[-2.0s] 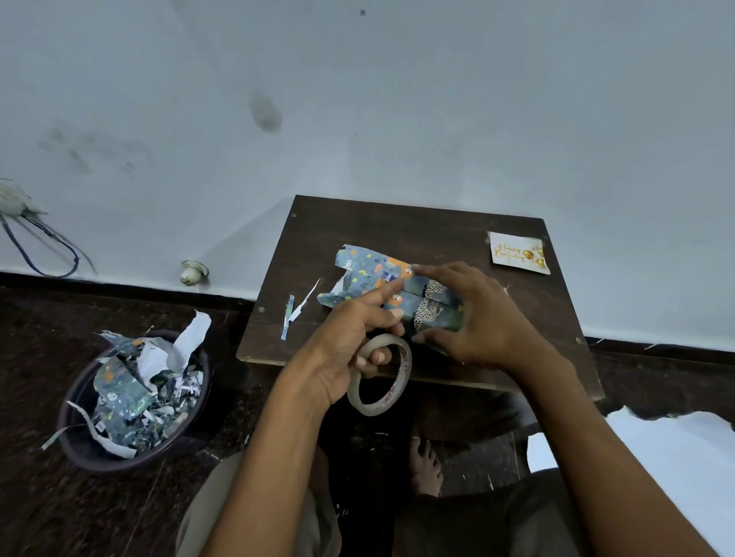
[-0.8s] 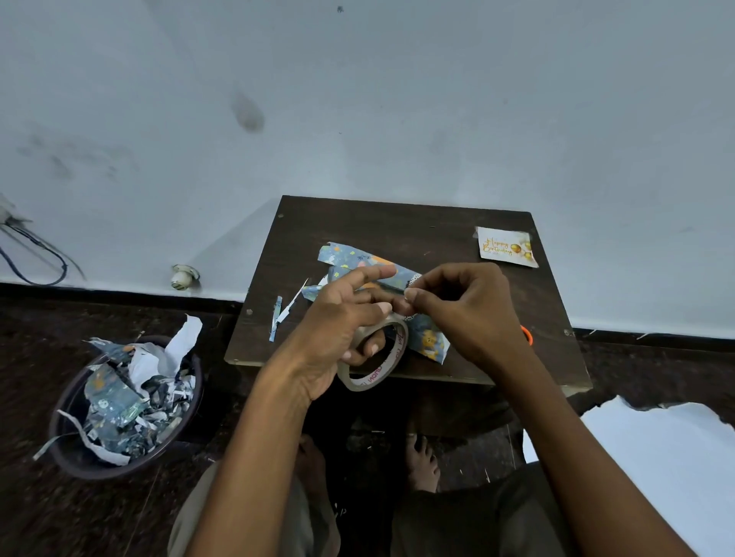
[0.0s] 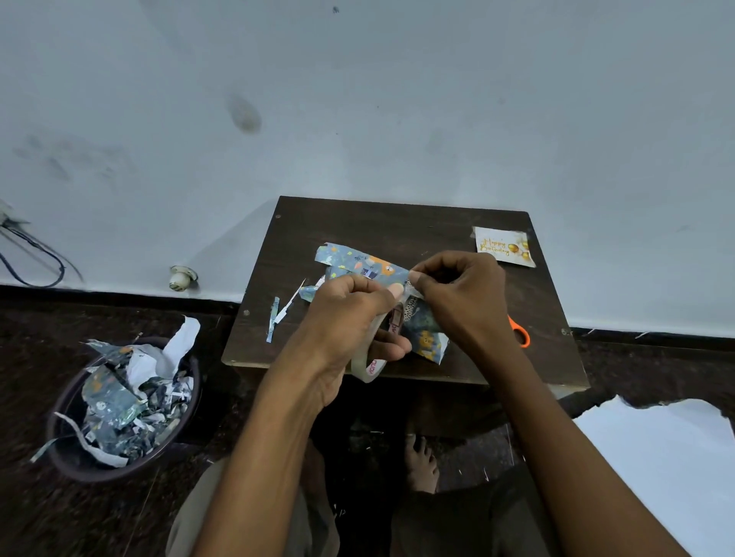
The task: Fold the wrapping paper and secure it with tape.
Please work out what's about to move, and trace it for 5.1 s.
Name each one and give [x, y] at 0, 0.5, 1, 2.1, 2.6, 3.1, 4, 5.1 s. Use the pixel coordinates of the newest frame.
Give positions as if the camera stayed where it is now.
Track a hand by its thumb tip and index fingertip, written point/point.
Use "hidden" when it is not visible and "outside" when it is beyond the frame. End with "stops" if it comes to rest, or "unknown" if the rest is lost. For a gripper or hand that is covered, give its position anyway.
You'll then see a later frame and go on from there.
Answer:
roll of clear tape: [377, 341] [388, 327] [391, 339] [385, 342] [369, 368] [369, 368] [368, 378] [364, 376]
left hand: [400, 284]/[390, 296] [396, 290]/[405, 336] [407, 273]/[414, 317] [411, 277]/[413, 309] [399, 308]/[393, 344] [395, 307]/[389, 343] [382, 318]/[387, 330] [378, 314]/[381, 327]
right hand: [415, 271]/[412, 274] [420, 273]/[412, 275] [427, 266]/[420, 268] [429, 281]/[415, 274] [434, 281]/[414, 276] [408, 294]/[411, 288] [509, 298]/[501, 301] [491, 342]/[503, 337]

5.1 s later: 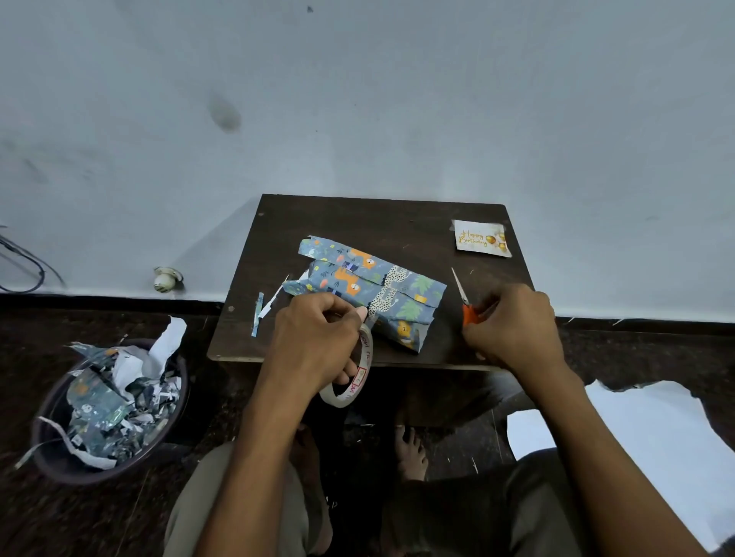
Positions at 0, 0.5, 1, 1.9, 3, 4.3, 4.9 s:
roll of clear tape: [347, 364] [343, 367] [338, 370] [335, 372] [321, 382] [314, 379] [326, 364]
orange-handled scissors: [467, 308] [437, 339] [406, 352] [401, 352] [400, 368] [429, 310] [429, 310]
left hand: [359, 305]/[362, 317] [355, 316]/[368, 324] [347, 317]/[365, 330] [344, 315]/[363, 330] [336, 327]/[349, 341] [326, 317]/[340, 334] [337, 298]/[355, 321]
right hand: [469, 329]/[480, 324] [442, 367]/[427, 350] [420, 366]/[403, 361] [419, 361]/[406, 365] [430, 394]/[409, 371] [380, 333]/[363, 287] [354, 316]/[354, 317]

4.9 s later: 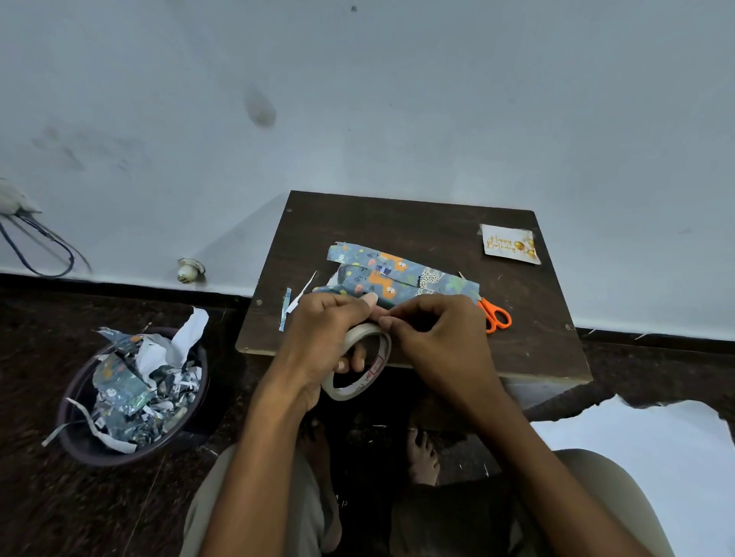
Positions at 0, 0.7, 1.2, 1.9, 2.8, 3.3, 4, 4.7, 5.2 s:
roll of clear tape: [356, 362] [370, 340] [385, 343] hidden [357, 359] [360, 365] stops
orange-handled scissors: [487, 309] [487, 309] [487, 309] [487, 309] [487, 309] [487, 309] [499, 319] [471, 331] [447, 346]
left hand: [370, 296]/[387, 321] [394, 312]/[394, 350] [410, 307]/[411, 356] [400, 290]/[403, 342] [381, 300]/[384, 348] [383, 314]/[382, 362] stops
right hand: [385, 315]/[385, 316] [409, 289]/[408, 290] [419, 260]/[418, 262] [414, 264]/[409, 267] [391, 279]/[405, 263] [505, 299]/[498, 293] [477, 331]/[503, 327] [450, 339]/[437, 337] [438, 348]/[430, 354]

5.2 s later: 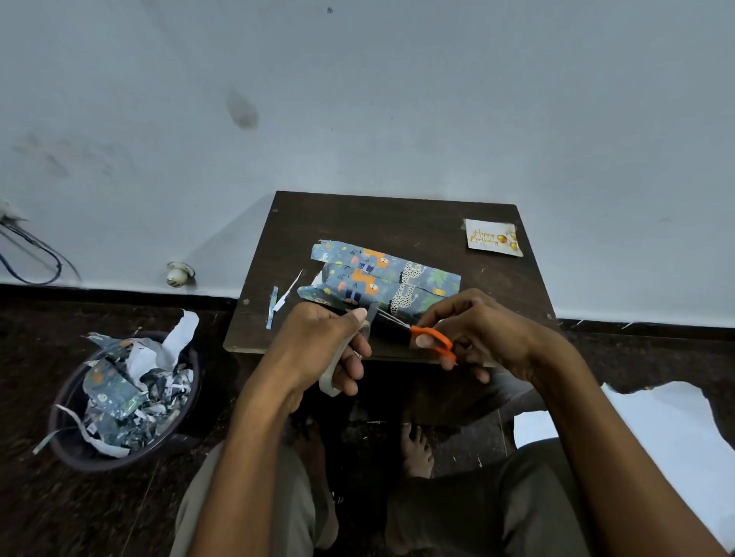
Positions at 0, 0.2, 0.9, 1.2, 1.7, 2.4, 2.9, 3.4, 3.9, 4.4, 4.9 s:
roll of clear tape: [343, 359] [344, 360] [350, 362] [344, 366] [334, 368] [333, 368] [329, 368] [337, 364] [348, 366] [348, 367] [419, 328]
orange-handled scissors: [417, 332] [409, 326] [403, 323] [405, 328] [479, 273] [476, 286] [490, 298] stops
left hand: [363, 308]/[361, 356] [364, 313]/[363, 358] [358, 321]/[378, 322] [352, 325]/[374, 328] [345, 327]/[367, 333] [340, 328]/[364, 333] [337, 327]/[359, 330] [348, 329]/[363, 310] [361, 331]/[361, 308] [363, 340]/[368, 314] [414, 345]/[417, 332]
right hand: [421, 339]/[414, 346] [411, 334]/[405, 339] [412, 327]/[400, 337] [409, 339]/[404, 338] [484, 296]/[475, 278] [491, 287]/[496, 289] [371, 296]/[384, 277] [383, 295]/[383, 272] [373, 318]/[375, 317] [375, 314]/[380, 316] [471, 290]/[476, 300]

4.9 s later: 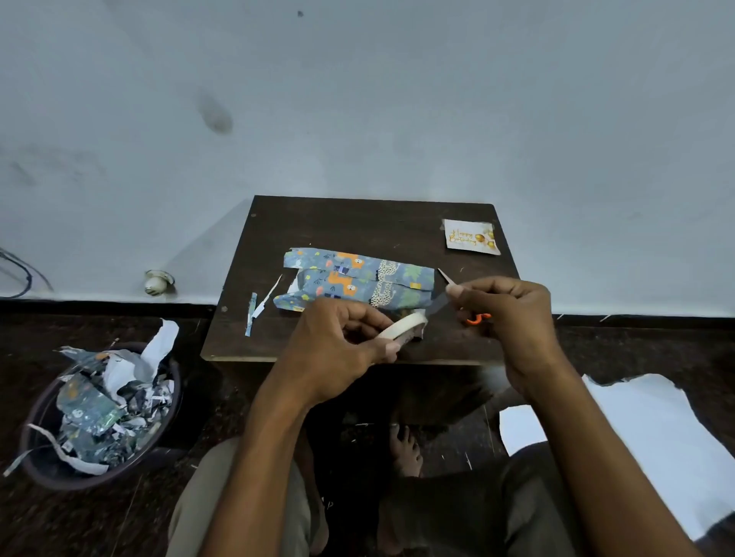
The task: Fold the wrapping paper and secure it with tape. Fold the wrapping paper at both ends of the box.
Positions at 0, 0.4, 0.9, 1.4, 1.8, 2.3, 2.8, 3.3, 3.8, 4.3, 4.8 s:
box in blue patterned wrapping paper: [359, 285] [359, 285] [359, 285] [359, 285] [359, 285] [359, 285] [359, 285] [357, 281] [353, 300] [362, 313] [364, 316]
roll of clear tape: [401, 330] [476, 304] [472, 293] [472, 295] [473, 296] [473, 297] [482, 298] stops
left hand: [394, 347]/[397, 333] [482, 340]/[495, 332] [470, 321]/[482, 312] [469, 326]/[476, 319] [468, 331]/[479, 322] [472, 335]/[481, 320] [373, 271]/[387, 250] [316, 282]/[317, 282] [336, 282]/[322, 282] [341, 286]/[333, 270] [346, 265]/[341, 269]
right hand: [449, 290]/[454, 300] [544, 299]/[543, 307] [547, 316]/[545, 319] [543, 320]/[545, 333] [543, 309]/[549, 332] [565, 312]/[558, 332] [416, 281]/[434, 242] [347, 302]/[385, 258] [365, 276]/[374, 283] [373, 265]/[377, 279] [371, 255]/[370, 271]

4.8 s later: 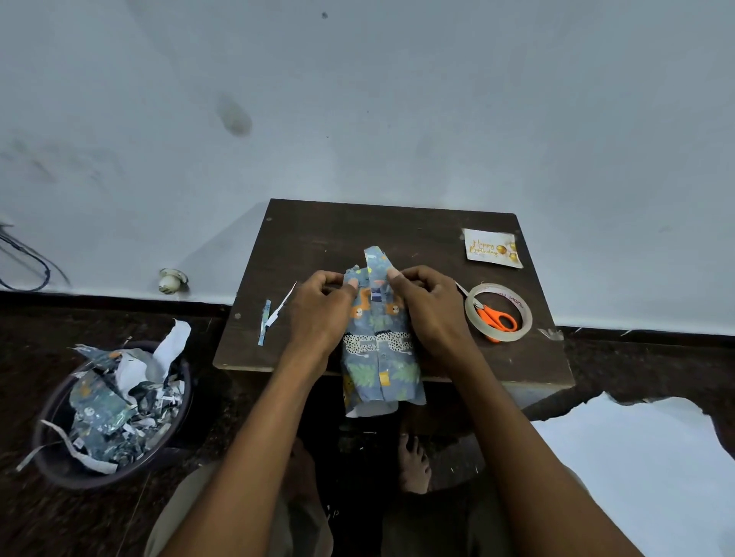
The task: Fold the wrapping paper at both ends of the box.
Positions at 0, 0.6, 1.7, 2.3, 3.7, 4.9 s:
box in blue patterned wrapping paper: [379, 330] [379, 337] [393, 308] [391, 237] [388, 247] [382, 253]
left hand: [363, 276]/[356, 279] [358, 283]/[366, 278] [370, 266]/[366, 244] [381, 246]/[364, 209] [374, 247]/[372, 215] [362, 244]/[367, 236]
right hand: [389, 267]/[387, 283] [386, 266]/[384, 284] [384, 269]/[391, 262] [395, 270]/[423, 210] [401, 247]/[415, 216] [404, 248]/[404, 252]

